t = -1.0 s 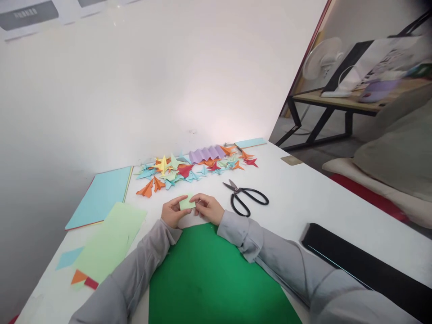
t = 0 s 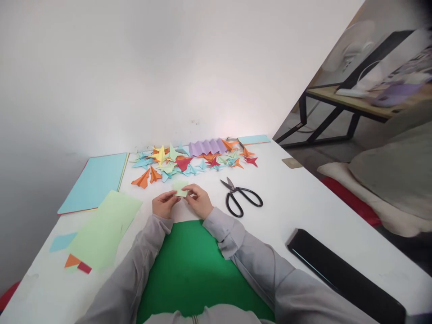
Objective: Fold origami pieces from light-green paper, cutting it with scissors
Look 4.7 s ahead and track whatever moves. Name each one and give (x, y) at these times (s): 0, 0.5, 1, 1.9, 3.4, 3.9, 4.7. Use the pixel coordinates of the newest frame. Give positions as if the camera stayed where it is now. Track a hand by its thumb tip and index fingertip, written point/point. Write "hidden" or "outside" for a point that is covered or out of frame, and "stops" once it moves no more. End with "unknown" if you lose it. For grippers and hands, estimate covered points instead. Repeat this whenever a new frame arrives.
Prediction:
left hand: (180, 195)/(177, 191) (182, 197)/(179, 191) (183, 198)/(180, 192) (185, 198)/(183, 198) (181, 194)/(175, 198) stops
right hand: (185, 196)/(181, 192) (183, 197)/(181, 195) (184, 197)/(183, 197) (185, 193)/(189, 193) (185, 192)/(191, 193) (185, 192)/(192, 192) (184, 195)/(191, 188)

